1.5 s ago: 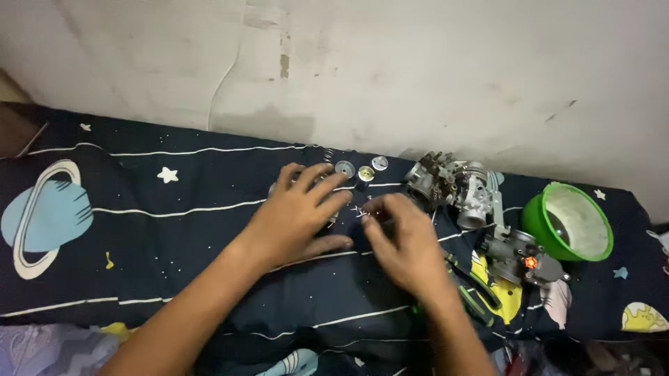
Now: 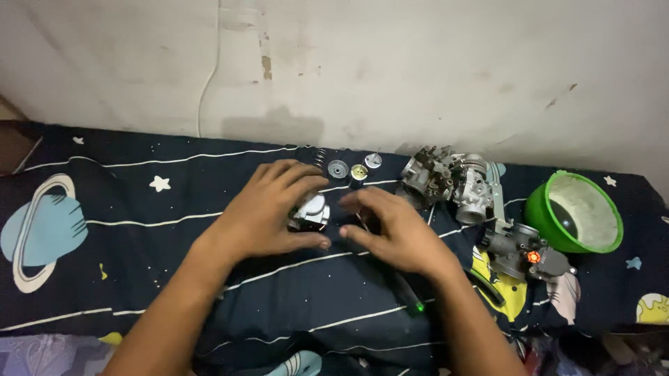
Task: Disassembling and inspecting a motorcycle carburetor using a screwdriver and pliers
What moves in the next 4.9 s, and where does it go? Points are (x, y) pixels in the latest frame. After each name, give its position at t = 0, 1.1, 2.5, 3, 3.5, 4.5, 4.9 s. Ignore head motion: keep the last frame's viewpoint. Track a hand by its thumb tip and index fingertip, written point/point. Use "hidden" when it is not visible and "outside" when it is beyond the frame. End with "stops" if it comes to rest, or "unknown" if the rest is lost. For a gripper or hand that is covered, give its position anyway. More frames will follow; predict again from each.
silver carburetor body: (300, 208) (288, 202) (305, 197) (323, 201) (302, 193) (317, 204) (315, 204)
silver carburetor float bowl: (315, 210) (314, 198) (326, 198) (338, 196) (342, 195) (332, 205) (331, 202)
green and black screwdriver: (398, 280) (398, 280) (398, 280) (398, 280) (392, 262) (386, 252) (380, 253)
left hand: (324, 247)/(327, 183) (304, 231)/(304, 170) (323, 232)/(315, 169) (338, 228)/(343, 196) (363, 244)/(365, 219) (346, 233)/(334, 178) (341, 233)/(331, 180)
right hand: (343, 230)/(339, 206) (319, 221)/(318, 185) (333, 196)/(326, 176) (340, 213)/(337, 189) (370, 270)/(387, 236) (391, 263)/(394, 244) (392, 268)/(391, 248)

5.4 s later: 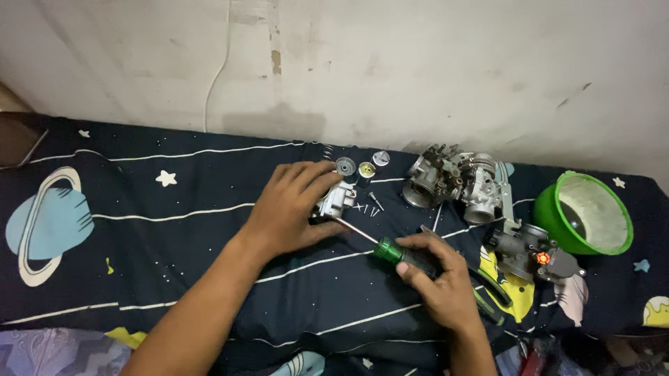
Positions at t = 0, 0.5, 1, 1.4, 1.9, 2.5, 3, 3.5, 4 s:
right hand: (402, 267)/(398, 245) (404, 261)/(408, 241) (413, 245)/(396, 246) (388, 269)/(398, 248) (377, 265)/(394, 246) (391, 265)/(400, 245) (415, 254)/(397, 239) (388, 270)/(406, 236) (386, 268)/(397, 241)

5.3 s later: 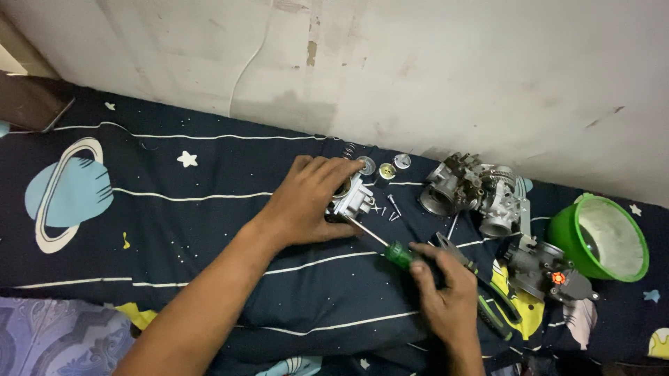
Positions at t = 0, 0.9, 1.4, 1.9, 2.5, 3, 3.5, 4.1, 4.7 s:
right hand: (416, 264)/(412, 249) (423, 260)/(412, 246) (399, 276)/(421, 242) (424, 259)/(410, 245) (429, 263)/(413, 241) (400, 273)/(420, 245) (424, 259)/(409, 245) (401, 273)/(421, 246) (422, 263)/(415, 245)

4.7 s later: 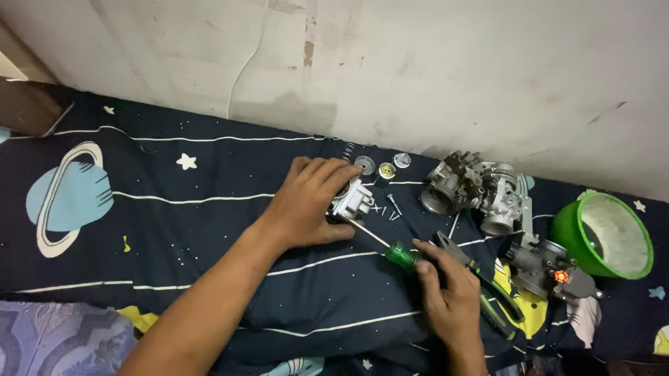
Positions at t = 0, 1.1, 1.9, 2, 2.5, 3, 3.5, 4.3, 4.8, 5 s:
right hand: (423, 263)/(415, 245) (409, 273)/(422, 251) (411, 276)/(426, 250) (408, 277)/(425, 250) (399, 278)/(412, 246) (399, 277)/(418, 250) (421, 264)/(415, 246) (420, 262)/(408, 244) (389, 276)/(405, 245) (390, 278)/(404, 248)

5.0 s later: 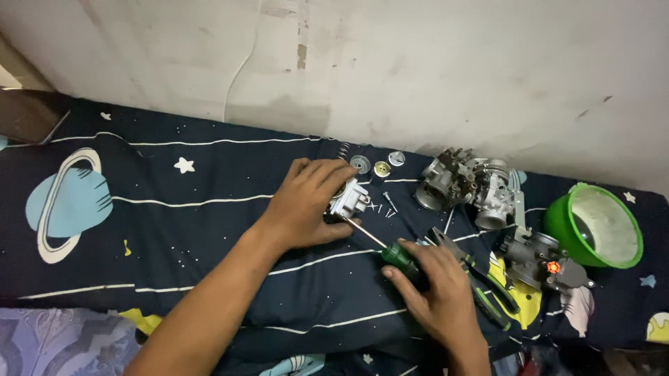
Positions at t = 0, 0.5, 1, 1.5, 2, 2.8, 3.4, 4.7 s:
green and black screwdriver: (396, 256) (411, 274) (417, 273) (408, 270) (422, 279) stops
small float bowl screw: hidden (346, 218) (348, 217) (345, 219) (342, 218) (342, 214) (343, 214) (385, 213)
left hand: (353, 224)/(356, 172) (357, 223)/(356, 170) (357, 224)/(357, 170) (356, 226)/(354, 170) (345, 229)/(354, 172) (336, 226)/(354, 170) (338, 225)/(354, 172) (351, 227)/(355, 170)
right hand: (387, 274)/(400, 244) (404, 284)/(423, 271) (410, 283)/(431, 262) (389, 265)/(403, 243) (345, 222)/(348, 215) (341, 216)/(346, 215) (344, 216)/(349, 216) (389, 219)/(392, 212)

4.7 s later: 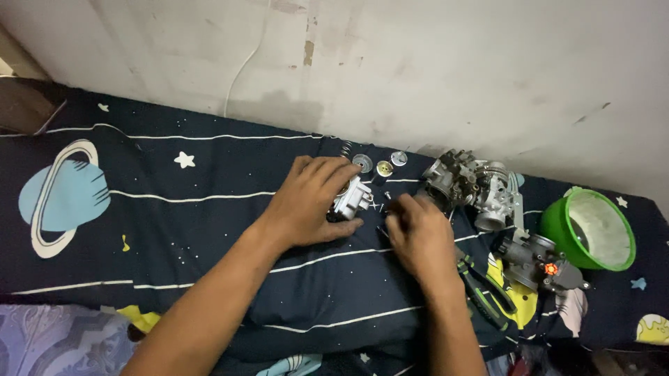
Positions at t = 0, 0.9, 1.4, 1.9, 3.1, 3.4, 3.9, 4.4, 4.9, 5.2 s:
silver carburetor float bowl: (355, 197) (356, 196) (356, 198) (359, 197) (385, 192) (355, 167) (321, 123) (306, 137) (302, 146) (302, 148)
left hand: (353, 226)/(359, 168) (354, 223)/(359, 168) (341, 228)/(359, 170) (343, 228)/(358, 169) (361, 240)/(362, 163) (347, 211)/(340, 140) (318, 157)/(306, 96) (298, 154)/(295, 124) (295, 163)/(294, 137) (295, 166)/(293, 138)
right hand: (391, 218)/(394, 211) (395, 217)/(393, 202) (340, 224)/(362, 177) (347, 219)/(368, 180) (391, 194)/(393, 170) (376, 156)/(356, 143) (317, 110)/(317, 109) (288, 127)/(308, 126) (298, 125)/(303, 131) (294, 125)/(301, 129)

